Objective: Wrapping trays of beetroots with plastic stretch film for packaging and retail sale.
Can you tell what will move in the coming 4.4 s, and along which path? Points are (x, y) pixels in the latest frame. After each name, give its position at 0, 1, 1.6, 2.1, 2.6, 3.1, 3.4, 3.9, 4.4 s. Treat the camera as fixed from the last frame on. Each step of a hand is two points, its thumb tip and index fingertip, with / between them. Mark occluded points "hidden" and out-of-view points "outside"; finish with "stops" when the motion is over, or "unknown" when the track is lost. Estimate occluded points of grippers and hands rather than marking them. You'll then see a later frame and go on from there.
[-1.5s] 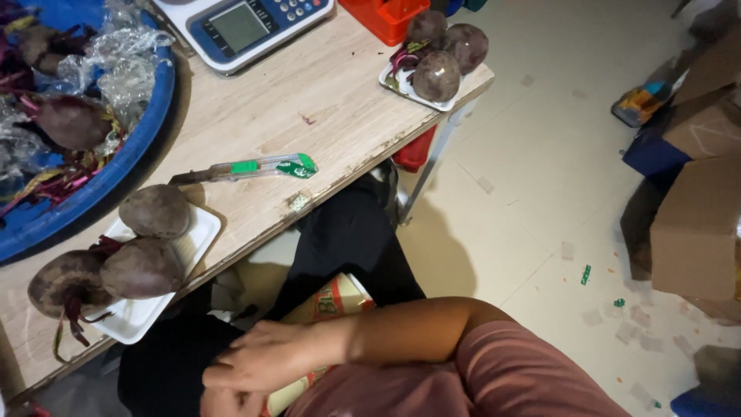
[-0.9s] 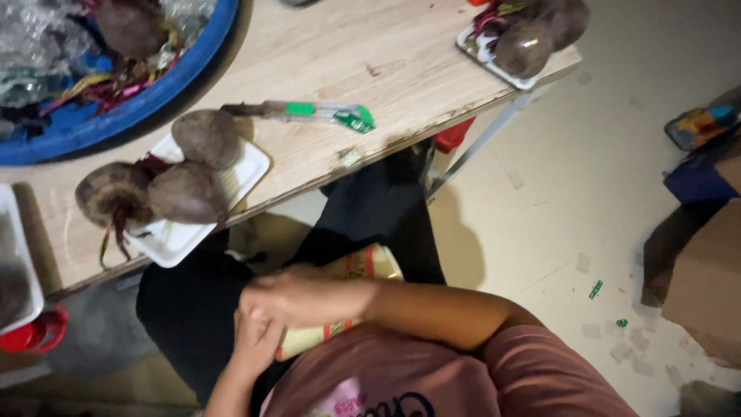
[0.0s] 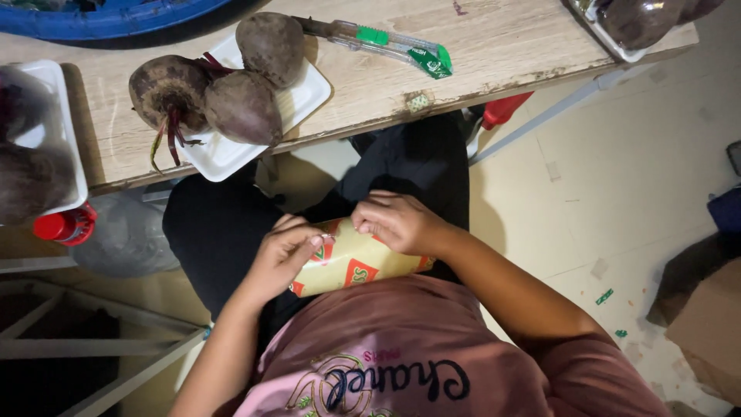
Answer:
white foam tray with three beetroots: (237, 98) (237, 98) (237, 98) (237, 98) (237, 98) (237, 98) (234, 100) (208, 110) (207, 109)
yellow Bliss stretch film roll: (359, 255) (355, 250) (357, 263) (352, 272) (354, 258) (351, 260) stops
green and clear utility knife: (376, 42) (376, 42) (376, 42) (376, 42) (382, 35) (414, 14) stops
left hand: (321, 240)/(327, 244) (319, 225)/(334, 201) (360, 234)/(368, 235) (360, 246)/(378, 247) (363, 245)/(378, 246) (362, 247)/(378, 246) (363, 249)/(379, 247) (368, 253)/(385, 252) (371, 253)/(387, 252)
right hand: (358, 227)/(360, 229) (357, 230)/(366, 231) (372, 231)/(372, 214) (382, 244)/(389, 244) (391, 59)/(381, 31) (344, 114)/(364, 74) (305, 137)/(329, 95) (254, 157)/(270, 78) (255, 149)/(225, 71)

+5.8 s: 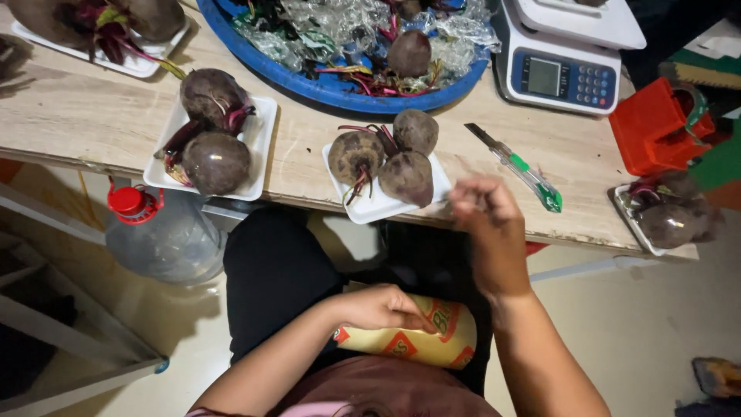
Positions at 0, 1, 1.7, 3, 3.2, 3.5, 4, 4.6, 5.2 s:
white foam tray with three beetroots: (388, 166) (413, 196) (414, 201) (431, 227) (436, 231) (446, 238) (510, 279) (535, 304) (502, 335)
yellow Bliss stretch film roll: (405, 327) (403, 330) (414, 329) (409, 332) (412, 330) (414, 327) (445, 321) (451, 324) (453, 337)
left hand: (427, 329)/(438, 332) (424, 329)/(424, 335) (433, 332)/(444, 337) (432, 337)/(442, 340) (437, 336)/(444, 340) (428, 340)/(436, 347) (447, 365)/(456, 372) (428, 305)/(432, 317) (443, 311)/(444, 324)
right hand: (441, 209)/(451, 183) (418, 246)/(409, 256) (477, 195)/(439, 205) (487, 232)/(455, 223) (491, 234)/(463, 221) (501, 244)/(477, 231) (553, 280)/(530, 268) (578, 308)/(555, 300) (554, 348)/(525, 332)

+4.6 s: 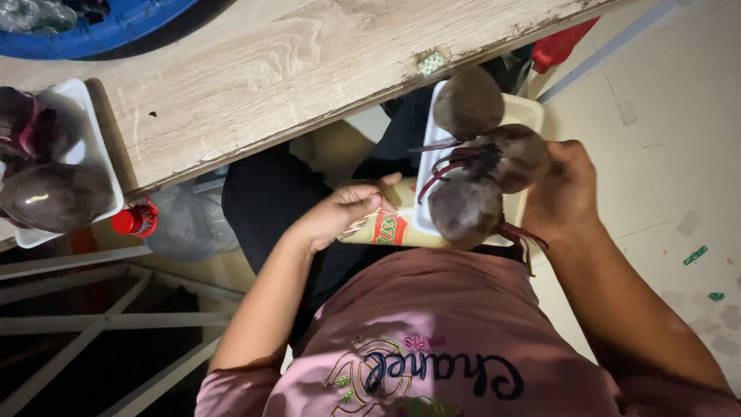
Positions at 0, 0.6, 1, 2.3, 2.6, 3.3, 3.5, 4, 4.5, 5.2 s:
white foam tray with three beetroots: (480, 162) (487, 196) (502, 195) (498, 177) (497, 190) (508, 209) (513, 212) (491, 225) (494, 197) (474, 232)
yellow Bliss stretch film roll: (411, 217) (417, 230) (429, 232) (475, 240) stops
left hand: (382, 207)/(393, 216) (398, 207)/(407, 219) (411, 206)/(417, 211) (515, 322)/(524, 335) (548, 357)/(546, 372) (608, 354)/(633, 351) (608, 327)/(627, 329) (568, 157)/(575, 175) (674, 379)/(655, 384) (617, 198)/(644, 259)
right hand: (544, 138)/(511, 141) (558, 185)/(519, 180) (574, 181)/(532, 174) (561, 165)/(516, 158) (561, 187)/(515, 167) (563, 243)/(517, 194) (556, 258)/(518, 195) (546, 243)/(519, 190) (545, 221)/(519, 179) (526, 237)/(507, 204)

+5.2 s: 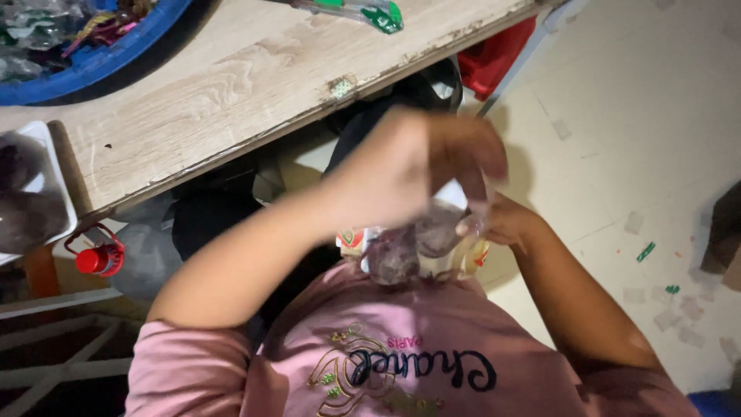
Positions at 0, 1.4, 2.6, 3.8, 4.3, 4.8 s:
left hand: (459, 161)/(483, 203) (430, 114)/(441, 136) (428, 115)/(434, 144) (422, 115)/(433, 138) (427, 118)/(437, 139) (420, 112)/(431, 133)
right hand: (458, 230)/(442, 204) (458, 162)/(454, 161) (507, 149)/(503, 135) (485, 134)/(483, 145) (486, 124)/(481, 132) (468, 134)/(462, 140)

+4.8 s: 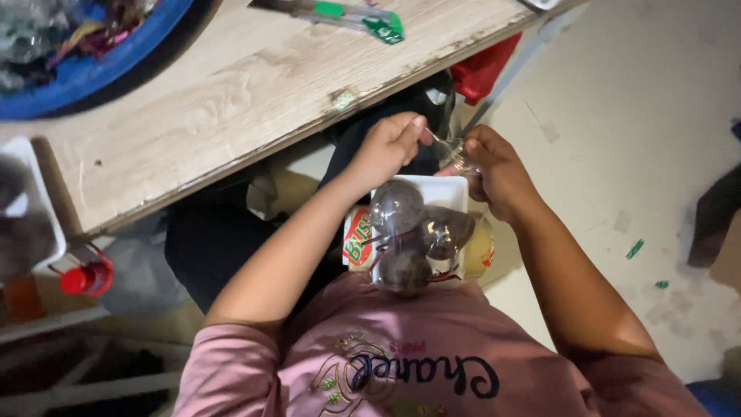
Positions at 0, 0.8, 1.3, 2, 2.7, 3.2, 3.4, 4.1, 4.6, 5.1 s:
left hand: (420, 119)/(431, 140) (422, 196)/(408, 186) (413, 201)/(410, 190) (451, 212)/(437, 206) (386, 189)/(387, 183) (372, 129)/(380, 148) (373, 130)/(378, 148) (392, 133)/(396, 154) (398, 174)/(396, 188) (393, 185)/(387, 203)
right hand: (469, 140)/(463, 147) (474, 142)/(470, 145) (470, 140)/(466, 143) (470, 141)/(465, 147) (478, 143)/(474, 148) (476, 143)/(473, 150) (477, 145)/(474, 152) (475, 138)/(471, 144) (454, 187)/(446, 192) (473, 212)/(448, 198)

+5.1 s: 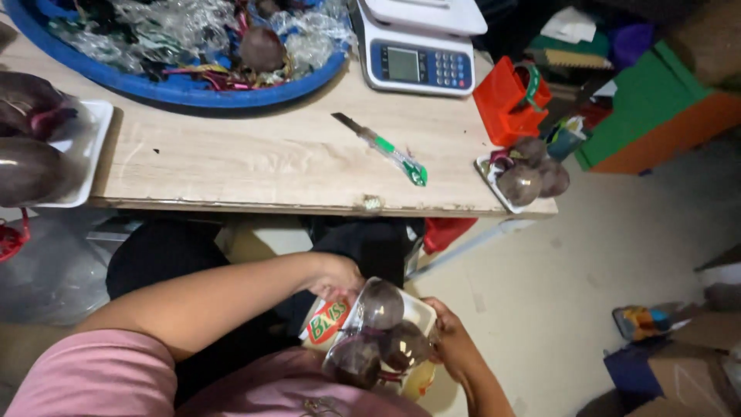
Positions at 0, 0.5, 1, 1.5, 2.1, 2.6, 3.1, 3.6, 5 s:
white foam tray with three beetroots: (380, 335) (382, 337) (382, 340) (379, 338) (380, 338) (383, 342) (382, 337) (381, 330) (364, 346)
yellow Bliss stretch film roll: (368, 346) (368, 346) (368, 346) (368, 346) (368, 346) (368, 346) (368, 346) (368, 346) (384, 276)
left hand: (366, 287)/(356, 300) (366, 287)/(370, 298) (370, 300)/(393, 294) (391, 283)/(389, 291) (387, 289)/(378, 300) (387, 298)/(400, 293) (384, 300)/(393, 293) (385, 295)/(389, 287) (376, 282)/(376, 303)
right hand: (430, 335)/(414, 315) (438, 315)/(423, 328) (437, 314)/(430, 333) (435, 313)/(432, 333) (434, 314)/(430, 334) (436, 314)/(427, 332) (430, 311)/(414, 323) (450, 324)/(434, 317) (453, 289)/(450, 282)

